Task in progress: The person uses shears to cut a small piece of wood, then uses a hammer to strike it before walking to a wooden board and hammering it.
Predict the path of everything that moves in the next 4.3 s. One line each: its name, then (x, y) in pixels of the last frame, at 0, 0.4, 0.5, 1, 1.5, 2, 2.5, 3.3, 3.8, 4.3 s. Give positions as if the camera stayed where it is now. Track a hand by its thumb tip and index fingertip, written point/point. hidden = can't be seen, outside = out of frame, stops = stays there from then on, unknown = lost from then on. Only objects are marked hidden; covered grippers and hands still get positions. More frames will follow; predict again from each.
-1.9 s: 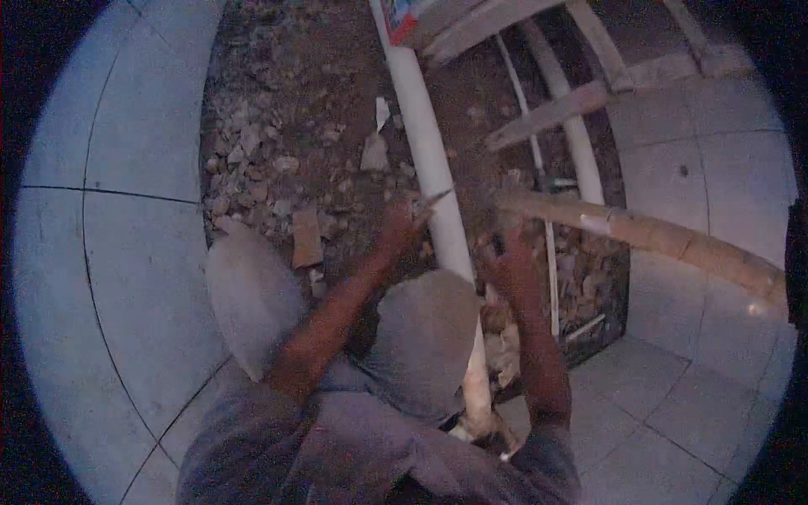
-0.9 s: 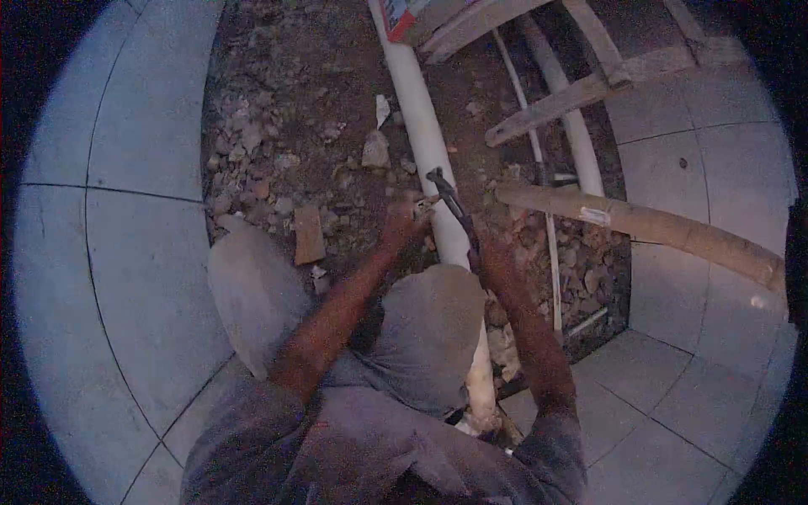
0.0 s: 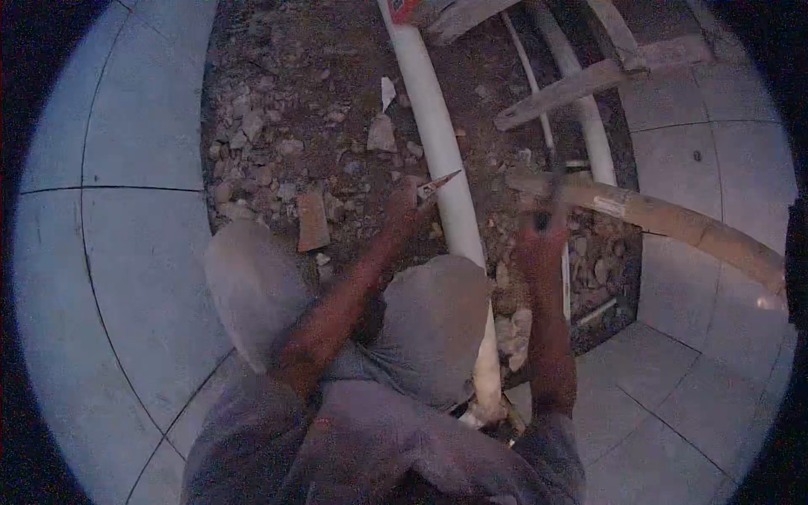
black long-handled pincers: (552, 192) (544, 203) (555, 207) (461, 194) (484, 215) (447, 139) (484, 204) (485, 205) (599, 229) (451, 220)
small orange wood piece: (449, 177) (446, 178) (459, 133) stops
right hand: (508, 212)/(529, 196) (502, 220)/(525, 193) (509, 212)/(536, 197) (477, 238)/(484, 215) (468, 231)/(473, 220) (436, 175)/(447, 166) (487, 227)/(494, 214) (481, 241)/(491, 225) (492, 246)/(500, 233) (462, 257)/(465, 242)

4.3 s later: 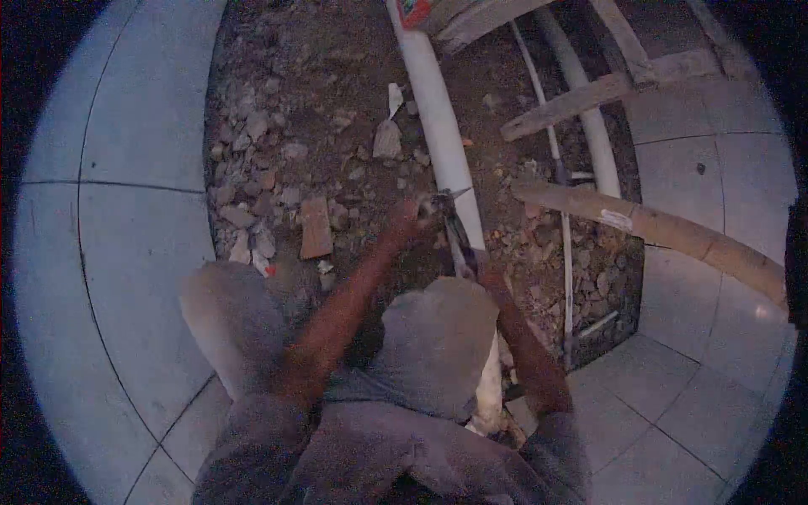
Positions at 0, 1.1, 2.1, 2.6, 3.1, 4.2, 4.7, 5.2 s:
pointed metal shears: (436, 202) (399, 185) (420, 196) (410, 200) (416, 205) (401, 207) stops
small orange wood piece: (467, 141) (467, 141) (450, 184) (426, 191) (436, 199) (419, 200) (418, 197) (420, 192)
left hand: (434, 208)/(428, 189) (403, 193)/(382, 178) (417, 206)/(410, 187) (416, 213)/(405, 184) (409, 213)/(400, 195) stops
right hand: (468, 270)/(472, 254) (464, 148)/(473, 137) (456, 185)/(456, 178) (426, 187)/(427, 177) (445, 191)/(446, 182) (425, 203)/(426, 184) (426, 198)/(423, 183) (424, 192)/(422, 175)

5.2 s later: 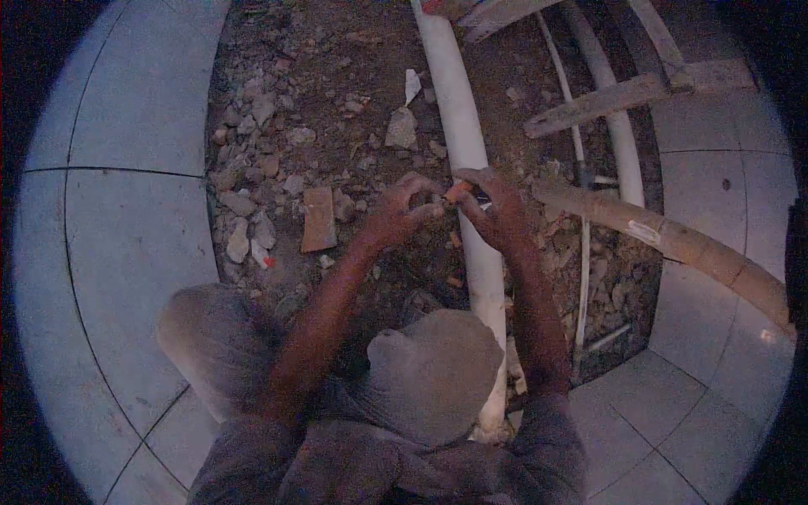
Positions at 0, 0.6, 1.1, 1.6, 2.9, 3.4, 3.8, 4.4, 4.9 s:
black long-handled pincers: hidden hidden hidden hidden hidden (467, 185) (417, 273) (477, 239) (465, 181)
small orange wood piece: (456, 192) (451, 195) (443, 187) (447, 178) (453, 171) (411, 171) (372, 184) (389, 168) (343, 84)
left hand: (440, 207)/(433, 188) (442, 204)/(437, 187) (440, 198)/(432, 180) (444, 189)/(441, 176) (450, 180)/(450, 177) (407, 170)/(408, 169) (373, 183)/(373, 180) (381, 163)/(385, 152) (331, 59)/(354, 48)
right hand: (459, 192)/(458, 171) (452, 187)/(461, 183) (448, 185)/(452, 166) (454, 179)/(457, 162) (453, 167)/(454, 161) (512, 144)/(517, 138) (433, 268)/(434, 260) (453, 275)/(451, 266) (498, 254)/(494, 205)

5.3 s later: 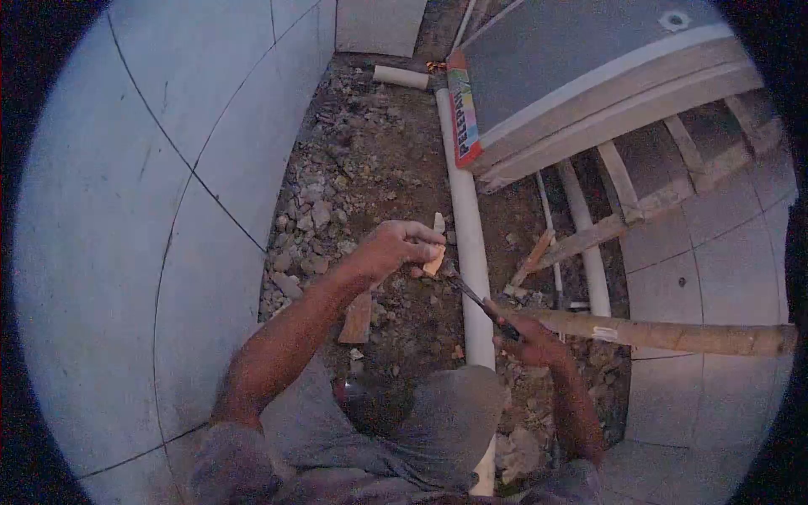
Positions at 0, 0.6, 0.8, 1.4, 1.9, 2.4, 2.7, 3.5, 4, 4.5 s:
black long-handled pincers: (480, 303) (474, 305) (474, 302) (483, 311) (495, 284) (491, 286) (492, 282) (490, 289) stops
small orange wood piece: (433, 263) (428, 267) (434, 267) (447, 266) (443, 242) (452, 235) (461, 246) (462, 247) stops
left hand: (438, 249)/(439, 240) (434, 256)/(436, 248) (442, 257)/(440, 252) (452, 248)/(457, 259) (438, 218)/(442, 218) (449, 237)/(449, 218) (457, 256)/(455, 240) (457, 252)/(450, 243) (456, 248)/(457, 240) (451, 256)/(454, 247)
right hand: (494, 336)/(489, 300) (487, 335)/(484, 301) (484, 328)/(491, 319) (481, 331)/(494, 330) (487, 319)/(483, 320) (495, 320)/(504, 291) (503, 319)/(515, 286) (497, 326)/(506, 293) (496, 322)/(506, 301) (501, 322)/(509, 288)

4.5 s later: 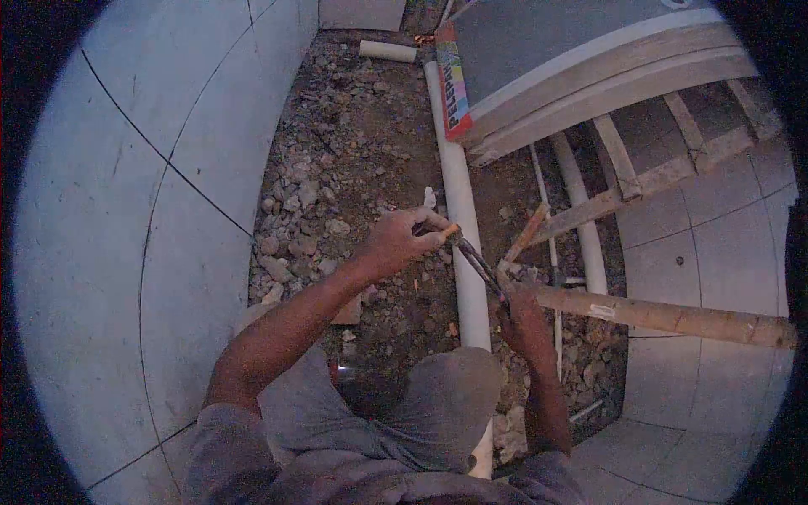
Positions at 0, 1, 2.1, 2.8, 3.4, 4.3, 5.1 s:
black long-handled pincers: (481, 269) (481, 269) (463, 283) (457, 290) (458, 287) (467, 275) (473, 274)
small orange wood piece: (451, 231) (452, 229) (436, 249) (435, 245) (434, 242) (464, 227) (474, 226)
left hand: (439, 235)/(442, 225) (441, 231)/(445, 222) (429, 257)/(434, 241) (427, 264)/(426, 254) (419, 256)/(414, 250) (462, 226)/(471, 223) (477, 212)/(485, 218)
right hand: (494, 303)/(503, 267) (492, 299)/(498, 267) (465, 305)/(480, 308) (463, 313)/(473, 309) (460, 305)/(471, 303) (455, 299)/(457, 305) (465, 296)/(473, 294)

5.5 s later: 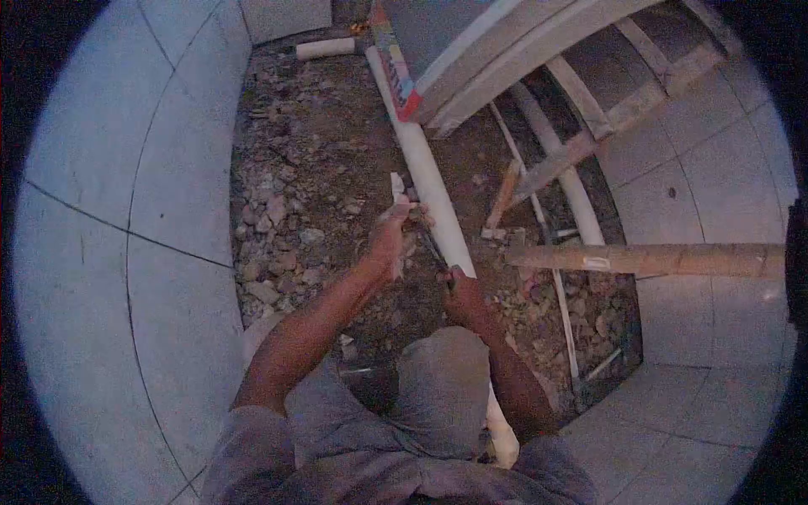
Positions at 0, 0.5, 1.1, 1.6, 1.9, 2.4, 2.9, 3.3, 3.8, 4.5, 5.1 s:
black long-handled pincers: (436, 255) (410, 262) (352, 298) (324, 310) (329, 315) (330, 316) (329, 323) (330, 321) (331, 324) (346, 317) hidden
small orange wood piece: (418, 211) (398, 219) (355, 258) (333, 278) (337, 287) (333, 290) (334, 292) (337, 290) (339, 300) hidden hidden
wooden-handled hammer: (504, 198) (504, 198) (504, 198) (506, 213) (442, 260) (357, 287) (362, 267) (378, 267) (397, 268) (397, 268) hidden
left hand: (404, 193)/(424, 207) (432, 274)/(413, 271) (357, 315)/(349, 312) (321, 324)/(309, 327) (328, 327)/(318, 332) (329, 332)/(320, 336) (329, 333)/(321, 338) (328, 333)/(321, 339) (333, 329)/(323, 328) (347, 287)/(330, 284) (423, 295)/(398, 279)
right hand: (441, 279)/(450, 273) (411, 292)/(421, 281) (435, 258)/(434, 247) (506, 206)/(508, 197) (454, 277)/(453, 261) (372, 303)/(374, 285) (370, 289)/(379, 272) (375, 285)/(377, 266) (356, 280)/(356, 272) (410, 295)/(417, 280) (419, 297)/(429, 276)

